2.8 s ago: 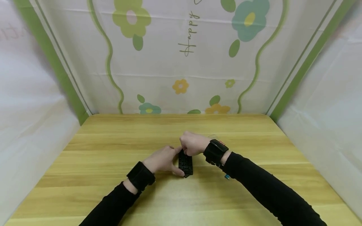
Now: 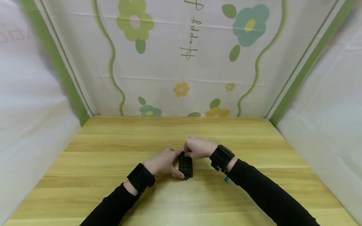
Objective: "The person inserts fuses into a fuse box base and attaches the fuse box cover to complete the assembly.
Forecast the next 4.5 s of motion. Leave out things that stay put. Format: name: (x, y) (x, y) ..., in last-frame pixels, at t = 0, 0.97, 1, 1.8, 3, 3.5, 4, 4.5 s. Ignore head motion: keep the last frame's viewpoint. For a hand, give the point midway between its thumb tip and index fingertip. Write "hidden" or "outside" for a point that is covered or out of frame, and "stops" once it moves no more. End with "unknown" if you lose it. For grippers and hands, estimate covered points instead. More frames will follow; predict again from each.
right hand: (187, 157) (194, 150) (195, 150) (212, 153) (228, 167) (225, 176) (225, 180) (226, 181)

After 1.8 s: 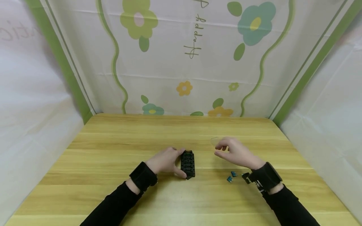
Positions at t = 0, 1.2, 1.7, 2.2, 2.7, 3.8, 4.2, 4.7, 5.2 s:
blue blade fuse: (230, 180) (230, 180) (229, 180) (229, 178) (230, 179) (229, 180) (229, 181) (227, 175) (225, 169)
right hand: (215, 153) (231, 168) (228, 176) (228, 180) (229, 182) (230, 183) (230, 184) (229, 179) (226, 173)

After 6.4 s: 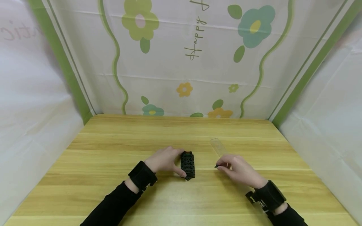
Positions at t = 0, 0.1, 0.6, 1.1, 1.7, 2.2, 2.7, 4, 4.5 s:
blue blade fuse: (217, 166) (216, 166) (211, 163) (206, 157) (198, 156) (193, 156) (189, 156) (188, 157) hidden
right hand: (218, 169) (217, 169) (212, 165) (206, 160) (198, 158) (192, 159) stops

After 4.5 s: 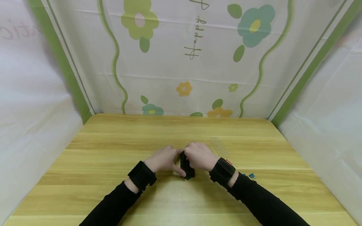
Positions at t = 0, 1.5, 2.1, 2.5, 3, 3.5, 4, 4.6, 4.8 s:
right hand: (190, 159) (191, 158) (191, 157) (191, 155) (188, 157) (191, 159) (191, 155) (199, 155) (210, 151)

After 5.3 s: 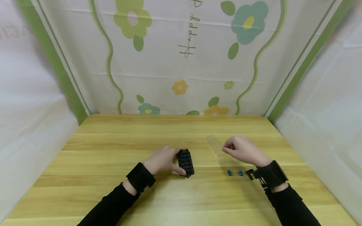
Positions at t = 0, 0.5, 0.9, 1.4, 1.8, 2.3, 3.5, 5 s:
right hand: (223, 152) (229, 163) (232, 167) (232, 170) (232, 172) (230, 173) stops

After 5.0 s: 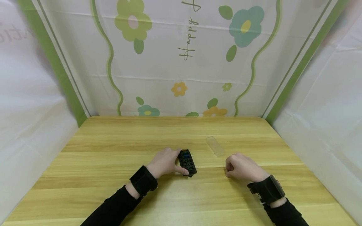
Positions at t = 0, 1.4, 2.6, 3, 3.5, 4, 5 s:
blue blade fuse: hidden hidden hidden (221, 158) (217, 159) (208, 161) (189, 156)
right hand: (229, 175) (229, 175) (223, 167) (221, 162) (217, 163) (208, 163) (190, 159)

